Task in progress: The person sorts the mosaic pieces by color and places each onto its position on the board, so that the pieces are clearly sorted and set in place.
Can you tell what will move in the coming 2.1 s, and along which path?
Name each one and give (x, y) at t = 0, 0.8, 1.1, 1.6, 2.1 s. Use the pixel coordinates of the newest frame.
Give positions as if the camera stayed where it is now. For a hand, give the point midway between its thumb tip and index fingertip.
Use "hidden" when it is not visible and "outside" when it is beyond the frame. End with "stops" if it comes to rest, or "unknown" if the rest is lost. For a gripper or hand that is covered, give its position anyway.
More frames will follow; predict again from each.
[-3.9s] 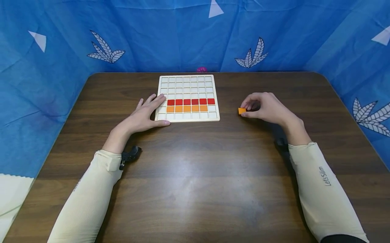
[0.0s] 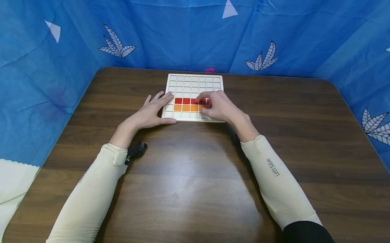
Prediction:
right hand: (198, 106) (187, 104) (183, 106) (187, 102) (207, 99)

